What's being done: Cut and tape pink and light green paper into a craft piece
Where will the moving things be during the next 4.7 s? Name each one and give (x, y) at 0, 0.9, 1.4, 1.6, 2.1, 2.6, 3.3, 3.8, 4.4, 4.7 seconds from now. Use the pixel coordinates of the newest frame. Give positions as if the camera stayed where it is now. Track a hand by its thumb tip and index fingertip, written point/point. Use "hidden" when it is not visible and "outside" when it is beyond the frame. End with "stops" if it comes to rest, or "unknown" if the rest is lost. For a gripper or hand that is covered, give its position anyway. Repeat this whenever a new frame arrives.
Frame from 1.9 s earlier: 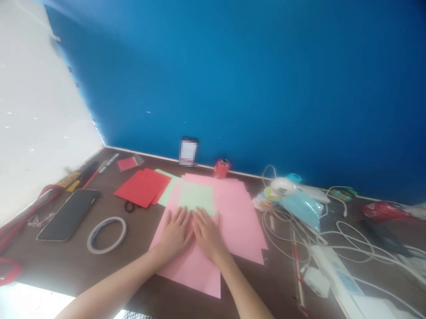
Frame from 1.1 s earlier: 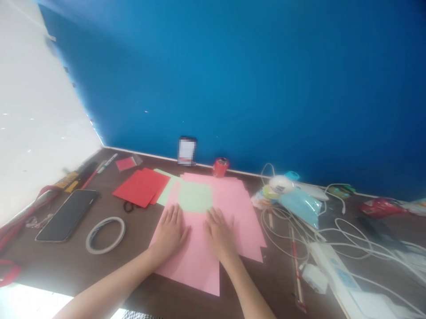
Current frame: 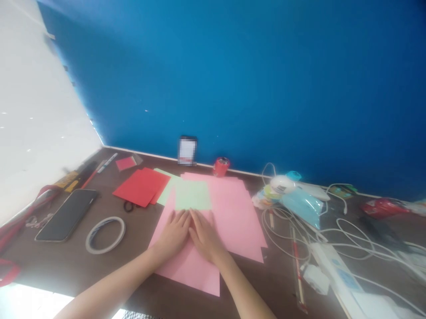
light green paper sheet: (193, 196) (195, 196) (194, 196) (203, 194) (196, 203) (202, 209) (196, 200) (200, 196) stops
left hand: (184, 228)/(194, 214) (185, 228)/(192, 215) (187, 228)/(186, 211) (182, 220)/(184, 210) (182, 214)/(189, 214) (185, 222)/(191, 223) (176, 212)/(184, 208) (171, 206)/(174, 206) (144, 202)/(142, 190) (143, 198)/(146, 188)
right hand: (192, 227)/(190, 209) (194, 222)/(193, 208) (208, 219)/(207, 207) (216, 216)/(214, 209) (202, 222)/(199, 214) (202, 226)/(197, 229) (220, 215)/(213, 213) (224, 214)/(217, 209) (213, 217)/(208, 217) (213, 217)/(208, 217)

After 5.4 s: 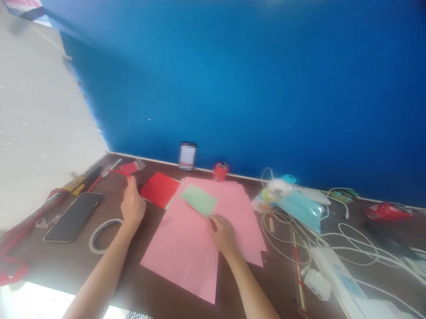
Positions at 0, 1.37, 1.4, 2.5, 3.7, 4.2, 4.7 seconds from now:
light green paper sheet: (199, 200) (198, 202) (198, 202) (199, 203) (191, 207) (178, 190) (177, 193)
black-handled scissors: hidden (194, 208) (195, 209) (229, 215) (222, 212) (221, 212) (202, 218)
red paper sheet: (128, 173) (121, 187) stops
left hand: (137, 196)/(130, 176) (189, 228)/(191, 231) (190, 229)/(192, 232) (183, 220)/(188, 209) (179, 210)/(172, 195) (170, 200)/(169, 193) (165, 199)/(164, 192)
right hand: (212, 220)/(207, 220) (205, 223)/(209, 211) (206, 223)/(210, 210) (220, 212)/(221, 214) (214, 214)/(215, 215) (215, 214)/(216, 216) (208, 229)/(209, 221)

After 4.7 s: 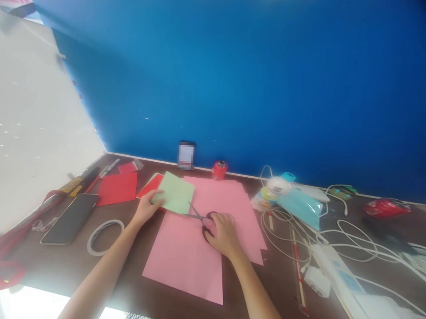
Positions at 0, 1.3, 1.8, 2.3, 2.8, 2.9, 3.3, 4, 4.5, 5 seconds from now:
light green paper sheet: (176, 193) (177, 191) (177, 191) (178, 194) (179, 198) (179, 199) (175, 200) (175, 203) stops
black-handled scissors: (201, 218) (196, 222) (197, 221) (197, 220) (198, 221) (198, 221) (197, 223) (194, 228) stops
right hand: (208, 229)/(208, 220) (205, 229)/(203, 224) (208, 227)/(204, 224) (208, 228)/(205, 224) (210, 228)/(206, 226) (210, 228)/(206, 225) (207, 229)/(205, 227) (203, 235)/(206, 237) (202, 236)/(208, 240) (203, 236)/(211, 241)

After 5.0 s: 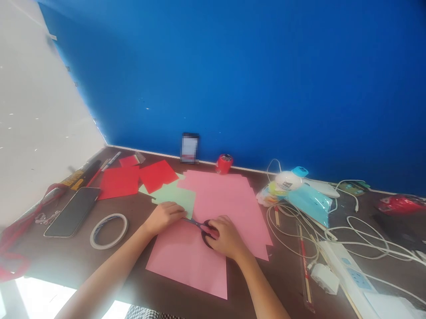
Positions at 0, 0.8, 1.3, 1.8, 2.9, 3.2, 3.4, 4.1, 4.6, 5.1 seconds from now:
light green paper sheet: (177, 198) (177, 199) (177, 198) (185, 194) (188, 194) (186, 194) (186, 195) stops
left hand: (181, 214)/(186, 215) (181, 214)/(186, 215) (181, 214)/(186, 215) (181, 227)/(194, 213) (181, 228)/(195, 211) (178, 217)/(190, 206) (181, 210)/(186, 211) (183, 210)/(185, 214) (181, 210)/(183, 212) (181, 210)/(180, 213)

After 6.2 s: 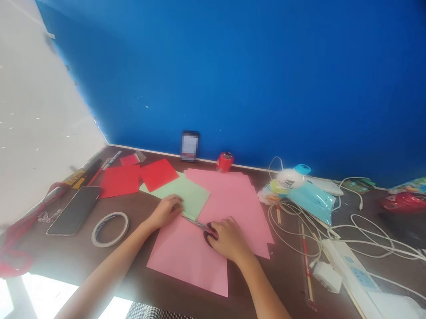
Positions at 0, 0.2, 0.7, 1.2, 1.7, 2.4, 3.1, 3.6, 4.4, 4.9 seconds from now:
right hand: (213, 233)/(217, 238) (213, 233)/(217, 238) (212, 232)/(216, 238) (214, 231)/(215, 237) (214, 233)/(217, 234) (212, 231)/(213, 229) (214, 227)/(212, 223) (213, 229)/(212, 226) (211, 231)/(212, 233) (210, 231)/(212, 234)

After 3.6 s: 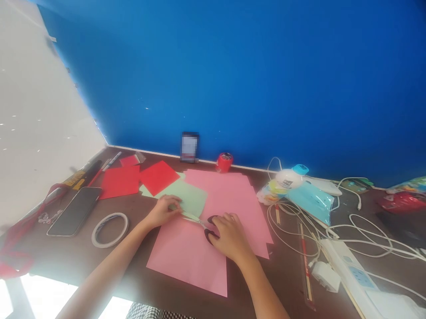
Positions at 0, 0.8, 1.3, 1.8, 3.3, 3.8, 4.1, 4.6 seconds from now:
right hand: (212, 229)/(211, 226) (210, 231)/(211, 233) stops

